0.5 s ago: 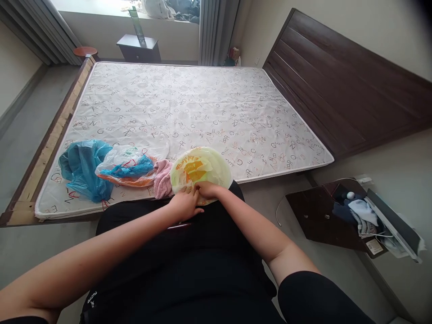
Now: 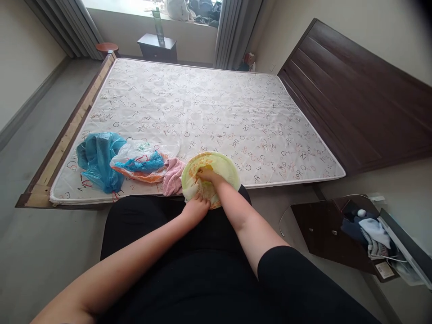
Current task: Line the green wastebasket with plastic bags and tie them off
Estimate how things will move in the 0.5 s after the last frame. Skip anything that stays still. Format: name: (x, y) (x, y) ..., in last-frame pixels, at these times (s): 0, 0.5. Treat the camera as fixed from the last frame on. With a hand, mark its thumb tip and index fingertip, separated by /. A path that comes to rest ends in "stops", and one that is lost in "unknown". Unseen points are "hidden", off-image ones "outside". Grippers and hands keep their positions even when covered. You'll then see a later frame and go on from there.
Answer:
left hand: (205, 205)/(209, 204) (214, 204)/(214, 206)

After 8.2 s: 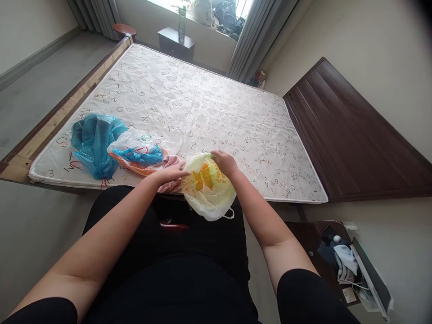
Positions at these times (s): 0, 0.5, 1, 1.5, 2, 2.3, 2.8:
green wastebasket: (209, 182) (208, 183) (206, 179) (209, 178) (209, 176) (209, 171) (215, 174)
translucent plastic bag with yellow-orange print: (208, 184) (208, 185) (204, 182) (207, 180) (208, 177) (209, 172) (215, 176)
left hand: (188, 173)/(189, 166) (186, 163)/(186, 165) (179, 159)/(176, 162) (180, 165)/(177, 167) (209, 198)/(208, 190) (215, 194)/(209, 193) (210, 205)/(213, 192)
right hand: (212, 157)/(210, 153) (217, 155)/(213, 154) (222, 155)/(222, 156) (227, 159)/(225, 160) (226, 162)/(229, 152) (225, 179)/(232, 172) (231, 166)/(227, 156)

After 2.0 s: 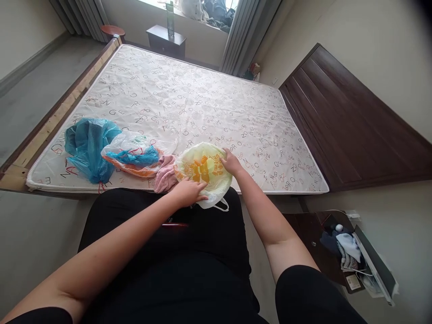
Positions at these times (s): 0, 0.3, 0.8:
right hand: (221, 158)/(224, 148) (221, 175)/(228, 168) (227, 161)/(222, 152)

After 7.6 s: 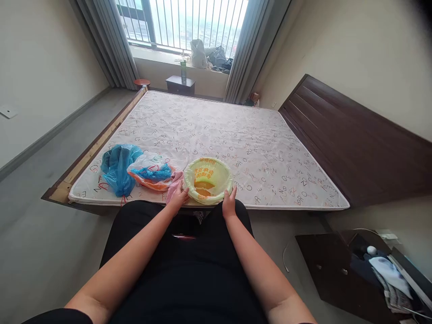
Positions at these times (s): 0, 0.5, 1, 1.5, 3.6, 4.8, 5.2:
small blue plastic bag: (154, 172) (154, 172) (154, 172) (154, 172) (177, 195) (180, 208) (188, 206)
left hand: (189, 186)/(184, 178) (167, 187)/(170, 189) (175, 191)/(176, 193) unknown
right hand: (227, 190)/(235, 185) (236, 190)/(231, 187) (228, 189)/(228, 185) (227, 190)/(226, 186) (226, 191)/(239, 181) (177, 234)/(173, 217) (192, 201)/(190, 192)

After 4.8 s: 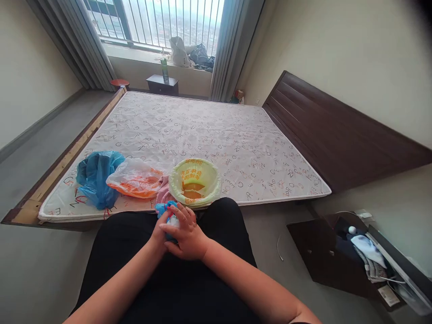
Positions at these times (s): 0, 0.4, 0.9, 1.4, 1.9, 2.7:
small blue plastic bag: (168, 216) (178, 212) (185, 200) (191, 190) stops
right hand: (167, 244)/(162, 226) (181, 206)/(178, 197) unknown

